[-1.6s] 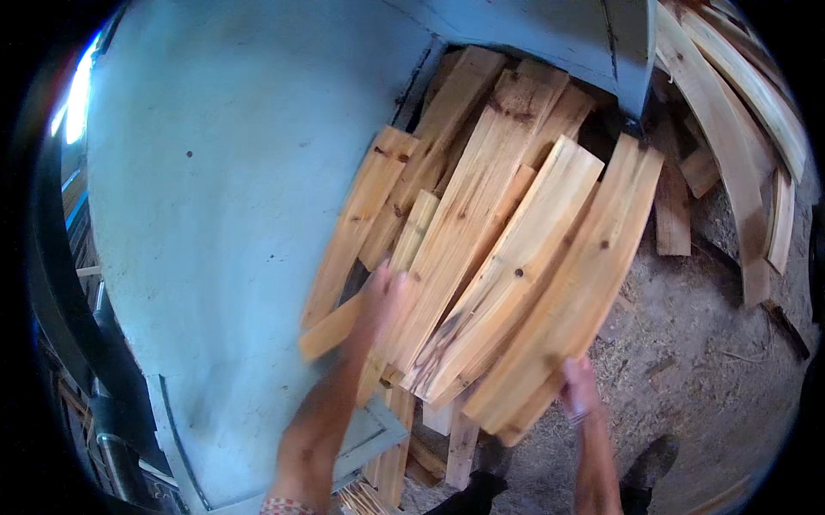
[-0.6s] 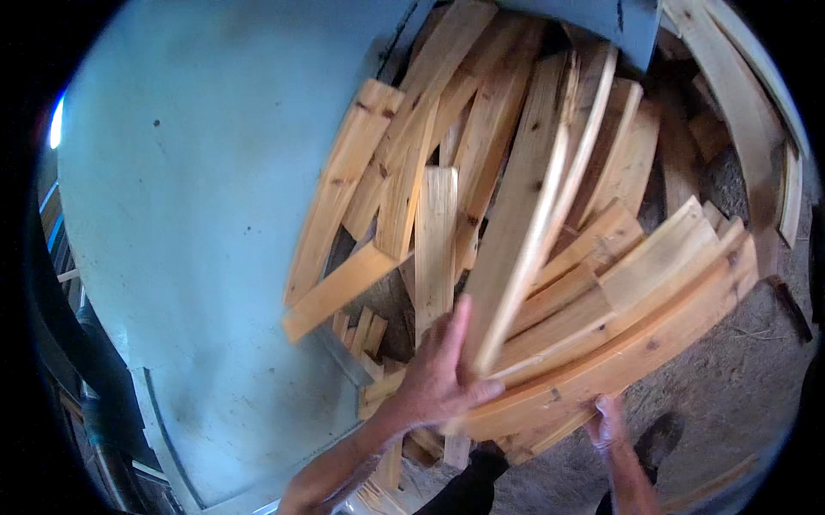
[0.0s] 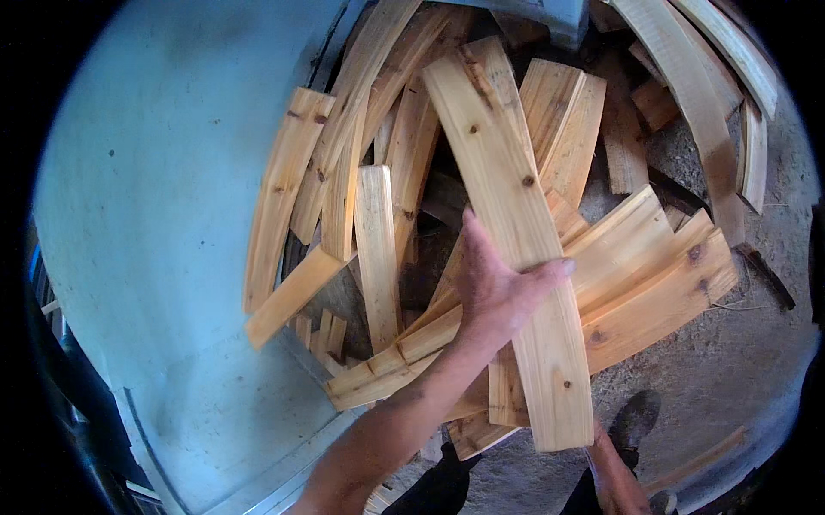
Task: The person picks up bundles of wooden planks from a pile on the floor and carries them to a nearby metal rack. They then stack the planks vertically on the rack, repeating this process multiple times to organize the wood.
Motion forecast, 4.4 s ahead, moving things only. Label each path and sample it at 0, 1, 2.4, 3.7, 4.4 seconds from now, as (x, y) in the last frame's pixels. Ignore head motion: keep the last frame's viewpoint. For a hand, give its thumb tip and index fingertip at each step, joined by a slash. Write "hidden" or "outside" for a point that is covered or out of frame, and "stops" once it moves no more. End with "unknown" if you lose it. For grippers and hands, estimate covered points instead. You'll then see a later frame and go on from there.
large bundle of wooden planks: (554, 290) (536, 311) outside (549, 505) hidden
left hand: (550, 265)/(474, 219) (414, 347)/(418, 294) outside outside/(507, 490) unknown
right hand: (575, 376)/(553, 363) (521, 412)/(525, 377) outside outside unknown

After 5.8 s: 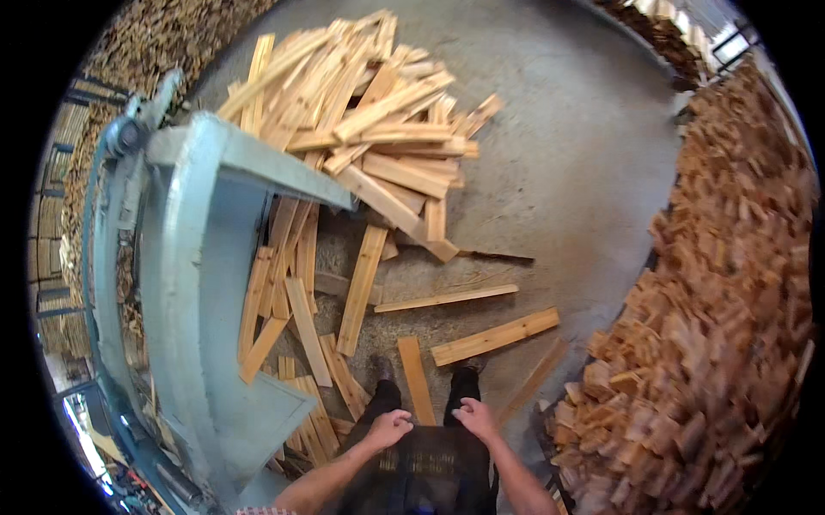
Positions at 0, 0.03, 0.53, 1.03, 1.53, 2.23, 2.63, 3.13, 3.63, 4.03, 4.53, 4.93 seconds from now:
long pale wooden plank: (446, 299) (446, 299) (441, 295) (466, 330) (492, 355) (451, 328) (428, 294) (409, 285) (408, 290) (413, 288) stops
knotty wooden plank: (496, 336) (496, 336) (493, 333) (456, 318) (476, 344) (436, 316) (417, 287) (403, 279) (403, 285) (408, 281) stops
short orange wooden plank: (415, 380) (415, 380) (415, 380) (415, 380) (422, 369) (377, 283) (396, 281) (399, 286) (401, 290) (404, 289) stops
wide yellowish wooden plank: (361, 290) (361, 290) (361, 290) (361, 290) (361, 290) (361, 290) (357, 279) (379, 283) (382, 290) (388, 292) (394, 294) (394, 294)
short whitish wooden plank: (308, 331) (308, 331) (308, 331) (308, 331) (308, 331) (308, 331) (308, 331) (308, 331) (308, 331) (304, 321) (342, 366) (348, 367)
left hand: (410, 423)/(406, 413) (406, 424)/(402, 416) (417, 306)/(416, 294) (440, 367)/(444, 356) (428, 358)/(401, 354) (373, 281)/(342, 265) (371, 306)/(361, 299) (406, 328)/(394, 311) (392, 341)/(382, 329) (323, 346)/(305, 342) (368, 389)/(341, 392) (366, 394)/(361, 395)
right hand: (457, 407)/(465, 399) (458, 406)/(466, 398) (499, 343)/(501, 340) (458, 333)/(465, 336) (477, 361)/(487, 356) (436, 373)/(444, 361) (421, 340)/(426, 326) (410, 309)/(418, 294) (409, 328)/(422, 303) (415, 325)/(424, 300) stops

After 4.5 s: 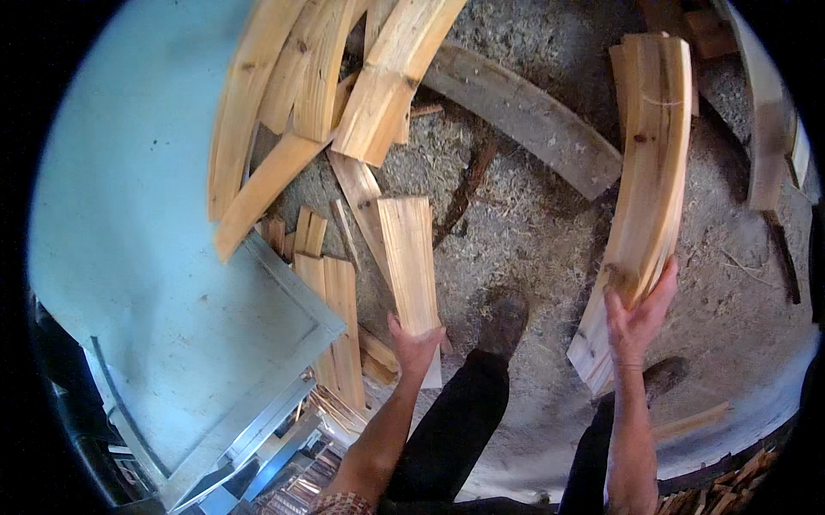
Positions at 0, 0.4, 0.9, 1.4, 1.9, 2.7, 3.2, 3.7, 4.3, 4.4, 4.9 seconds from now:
long pale wooden plank: (652, 206) (651, 208) (657, 359) (618, 468) hidden hidden hidden hidden hidden hidden hidden
knotty wooden plank: (666, 193) (667, 196) (663, 360) (623, 468) hidden hidden hidden hidden hidden hidden hidden
short orange wooden plank: (642, 200) (642, 202) (644, 358) (615, 478) hidden hidden hidden hidden hidden hidden hidden
wide yellowish wooden plank: (629, 206) (628, 208) (622, 326) (605, 437) hidden hidden hidden hidden hidden hidden hidden
short whitish wooden plank: (411, 277) (423, 285) (402, 394) outside hidden hidden hidden hidden hidden hidden hidden
short reddish wooden plank: (423, 322) (414, 307) outside hidden hidden hidden hidden hidden hidden hidden hidden
wide knotted wooden plank: (397, 71) (397, 71) (397, 71) (397, 71) (397, 71) (397, 71) (397, 71) (397, 71) (397, 71) (397, 71) (452, 58)
small bunch of wooden planks: hidden hidden hidden hidden hidden hidden hidden hidden (324, 59) (324, 59) (356, 56)
left hand: (442, 330)/(390, 313) (435, 342)/(425, 333) (382, 412)/(368, 370) (568, 499)/(539, 421) unknown
right hand: (617, 290)/(674, 256) (614, 295)/(674, 257) (633, 431)/(673, 352) (602, 511)/(624, 455) unknown

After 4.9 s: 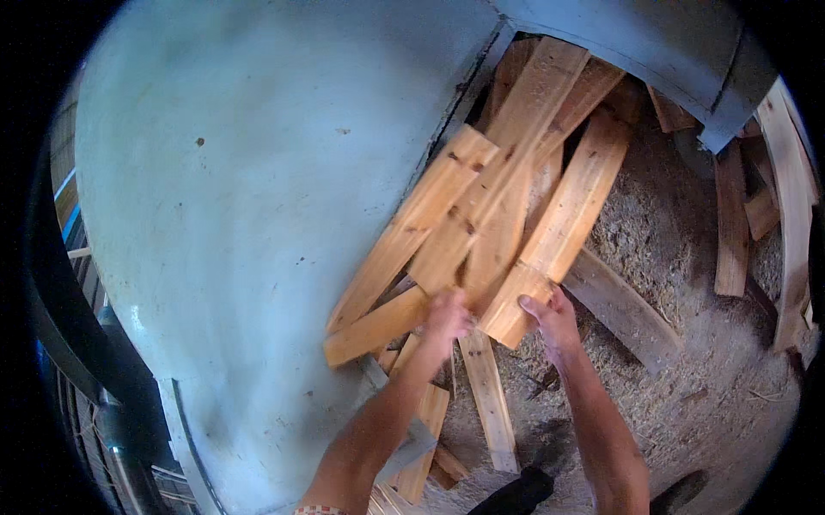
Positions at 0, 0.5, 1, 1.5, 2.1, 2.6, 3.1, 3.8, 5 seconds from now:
wide knotted wooden plank: (565, 225) (636, 280) (640, 293) (641, 287) (650, 300) (649, 303) (649, 303) (650, 340) hidden
small bunch of wooden planks: (500, 232) (569, 248) (582, 250) (582, 250) (582, 250) (582, 250) (582, 250) (582, 250) hidden
plank with dark knots: (410, 229) (410, 229) (410, 229) (465, 251) (605, 303) (605, 303) (605, 303) (605, 303) hidden
orange plank with two knots: (376, 327) (376, 327) (376, 327) (376, 327) (376, 327) (431, 348) (593, 302) (626, 307) hidden
smooth pale wooden plank: hidden hidden hidden hidden hidden hidden (406, 302) (474, 306) hidden
left hand: (465, 290)/(464, 296) (486, 347)/(477, 328) (511, 356)/(497, 319) (413, 306)/(402, 302) (511, 358)/(493, 310) (409, 385)/(400, 363) (530, 412)/(521, 366) (464, 367)/(444, 309) outside
right hand: (528, 296)/(535, 279) (585, 396)/(591, 375) (611, 380)/(616, 357) (613, 382)/(618, 357) (635, 393)/(636, 358) (624, 386)/(631, 361) (650, 380)/(635, 359) (641, 393)/(637, 361) unknown

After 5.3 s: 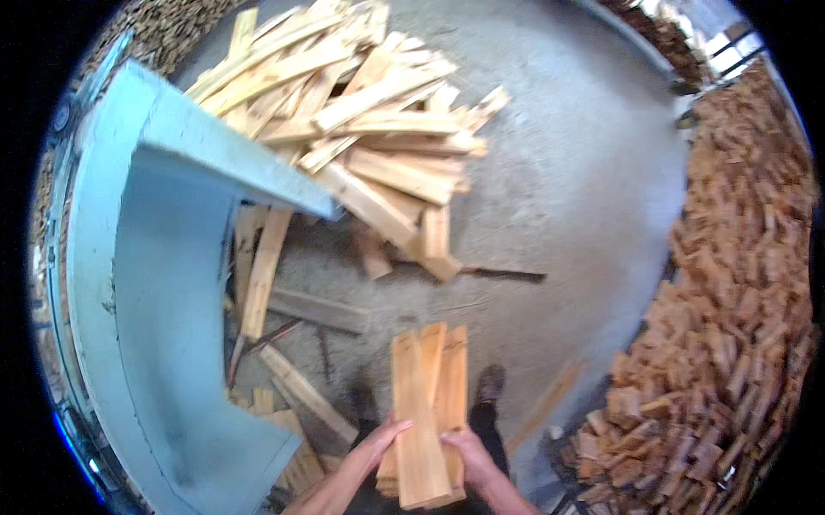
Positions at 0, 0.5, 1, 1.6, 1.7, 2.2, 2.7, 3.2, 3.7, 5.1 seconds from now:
narrow speckled wooden plank: (307, 393) (307, 393) (307, 393) (307, 393) (307, 393) (311, 395) (316, 382) (369, 318) (387, 324) (436, 430)
long wide wooden plank: (264, 273) (264, 273) (264, 273) (264, 273) (264, 273) (264, 273) (264, 273) (266, 265) (269, 263) (413, 422)
left hand: (411, 421)/(408, 410) outside/(678, 458) unknown

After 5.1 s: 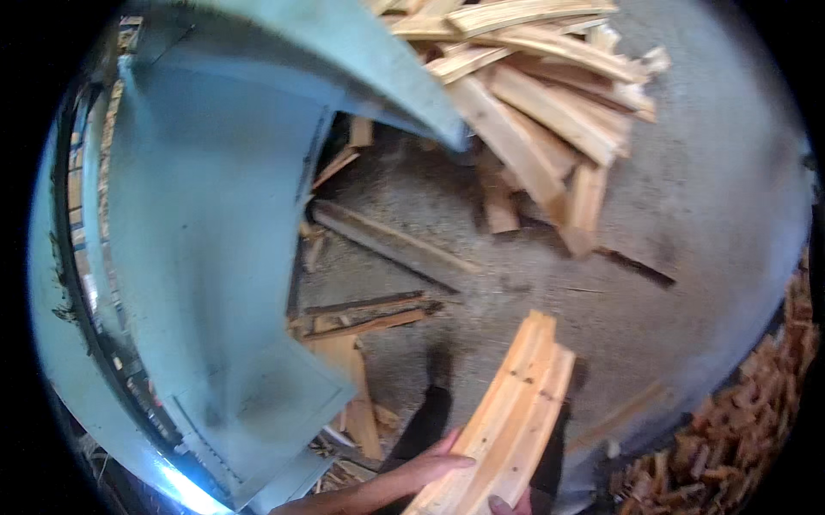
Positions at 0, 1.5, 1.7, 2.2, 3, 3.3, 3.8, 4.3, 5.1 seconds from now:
narrow speckled wooden plank: (516, 431) (531, 395) (539, 405) hidden hidden hidden hidden hidden hidden
long wide wooden plank: (496, 418) (548, 391) (555, 402) hidden hidden hidden hidden hidden hidden
thin dark wood strip: (367, 324) (402, 344) (441, 412) hidden hidden hidden hidden hidden hidden
left hand: (476, 457)/(471, 421) (428, 374)/(432, 356) (464, 436)/(464, 415) unknown
right hand: (500, 484)/(513, 461) (521, 460)/(530, 445) (540, 476)/(554, 446) unknown

